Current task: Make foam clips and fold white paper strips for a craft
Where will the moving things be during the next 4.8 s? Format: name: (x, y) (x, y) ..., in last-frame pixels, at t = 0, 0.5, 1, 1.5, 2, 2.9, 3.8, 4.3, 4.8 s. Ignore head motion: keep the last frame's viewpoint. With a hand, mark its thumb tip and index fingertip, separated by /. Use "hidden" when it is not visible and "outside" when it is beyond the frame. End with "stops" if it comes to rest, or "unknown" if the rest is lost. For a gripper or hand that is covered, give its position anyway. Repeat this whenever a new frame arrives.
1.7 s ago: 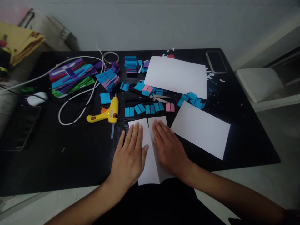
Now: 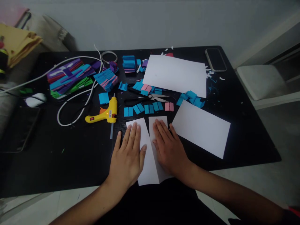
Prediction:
white paper strip: (143, 152) (143, 152) (142, 143) (140, 143) (139, 143) (138, 140) (134, 140) stops
white paper half-sheet: (162, 149) (163, 149) (162, 142) (162, 142) (162, 142) (161, 136) stops
left hand: (144, 146)/(142, 126) (144, 145)/(140, 126) (146, 145)/(145, 127) (145, 150)/(145, 131) (144, 151)/(143, 131) (145, 147)/(141, 127) (141, 149)/(138, 129) (140, 150)/(135, 129) (138, 150)/(134, 129)
right hand: (155, 140)/(152, 123) (155, 139)/(154, 121) (155, 142)/(153, 125) (155, 142)/(155, 125) (156, 142)/(156, 125) (153, 147)/(154, 129) stops

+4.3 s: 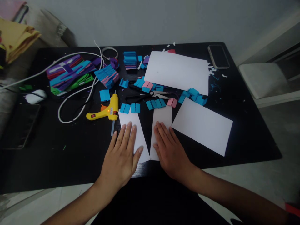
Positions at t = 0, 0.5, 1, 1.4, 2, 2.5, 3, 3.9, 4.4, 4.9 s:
white paper strip: (134, 137) (133, 137) (135, 138) (141, 142) (127, 114) (129, 139) (135, 144) (134, 149) (130, 151) (131, 146)
white paper half-sheet: (161, 133) (161, 133) (164, 135) (174, 126) stops
left hand: (142, 147)/(137, 126) (139, 148)/(136, 127) (141, 151)/(139, 130) (143, 152)/(146, 137) (114, 103)/(120, 103) (121, 98)/(140, 119) (143, 119)/(153, 125) (151, 125)/(150, 134) (149, 123)/(147, 129) (144, 120)/(144, 128)
right hand: (154, 144)/(157, 127) (155, 144)/(156, 126) (159, 145)/(153, 129) (165, 130)/(156, 122) (155, 121)/(148, 108) (155, 111)/(154, 109) (149, 121)/(149, 118) (148, 122)/(147, 118) (148, 123)/(146, 117) (148, 127)/(148, 117)

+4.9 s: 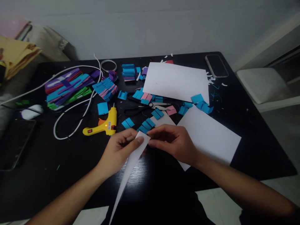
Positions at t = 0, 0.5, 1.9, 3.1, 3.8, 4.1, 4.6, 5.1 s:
left hand: (144, 137)/(144, 145) (147, 140)/(144, 149) (148, 142)/(143, 150) (148, 143)/(145, 150) (145, 138)/(145, 147) (144, 135)/(143, 143) (144, 137)/(142, 143) (150, 143)/(146, 150)
right hand: (148, 145)/(148, 134) (148, 145)/(148, 138) (149, 147)/(147, 142) (148, 148)/(147, 143) (148, 144)/(151, 145) (148, 142)/(151, 145) (150, 138)/(153, 141) (148, 136)/(151, 139)

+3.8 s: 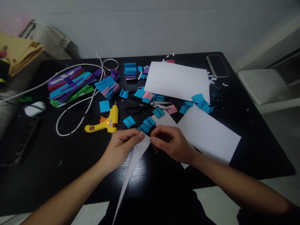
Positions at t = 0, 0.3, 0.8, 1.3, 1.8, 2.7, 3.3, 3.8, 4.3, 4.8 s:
white paper strip: (132, 167) (133, 168) (133, 166) (133, 170) (155, 126) (167, 165) stops
left hand: (146, 135)/(146, 144) (145, 132)/(144, 140) (145, 134)/(143, 140) (151, 140)/(147, 148) (125, 125)/(121, 131) (149, 143)/(146, 150) (148, 143)/(147, 137) (146, 146)/(149, 137) stops
right hand: (149, 141)/(151, 143) (149, 140)/(152, 142) (151, 136)/(154, 138) (149, 134)/(152, 137) (189, 127)/(191, 134) (147, 141)/(147, 134) stops

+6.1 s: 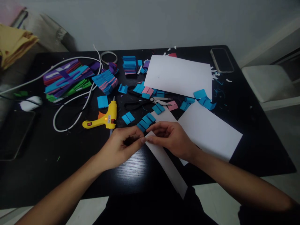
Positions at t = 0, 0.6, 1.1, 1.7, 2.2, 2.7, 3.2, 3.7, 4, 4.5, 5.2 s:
white paper strip: (167, 164) (165, 165) (165, 160) (155, 157) (138, 153) (143, 153) (143, 155) (142, 150) stops
left hand: (145, 138)/(142, 144) (144, 138)/(141, 144) (140, 136)/(136, 142) (128, 140)/(125, 146) (108, 151)/(107, 157) (137, 161)/(144, 154) (138, 154)/(142, 150) (134, 151)/(140, 148) (134, 149)/(139, 146) (138, 158)/(147, 150) (146, 169)/(149, 152)
right hand: (146, 141)/(146, 132) (146, 135)/(146, 135) (147, 141)/(147, 142) (145, 154)/(146, 153) (155, 143)/(152, 144) (156, 147)/(156, 147) (152, 151)/(145, 149) (153, 143)/(145, 144) (152, 142)/(146, 143) (160, 148)/(151, 146) (167, 155)/(159, 146)

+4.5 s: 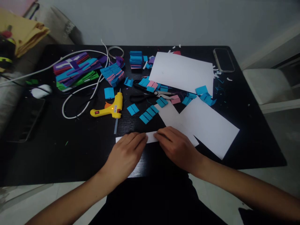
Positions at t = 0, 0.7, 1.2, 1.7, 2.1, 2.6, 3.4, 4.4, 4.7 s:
left hand: (141, 145)/(150, 139) (148, 156)/(151, 141) (122, 162)/(125, 147) (138, 155)/(141, 142) (149, 156)/(150, 142) (153, 158)/(155, 141) (114, 158)/(119, 146) (128, 156)/(133, 146) (130, 153)/(134, 146)
right hand: (162, 138)/(153, 136) (168, 145)/(161, 136) (166, 145)/(161, 136) (153, 161)/(151, 140) (163, 157)/(162, 139) (163, 154)/(159, 141) (151, 143)/(152, 146) (171, 137)/(171, 142) (174, 136)/(174, 140)

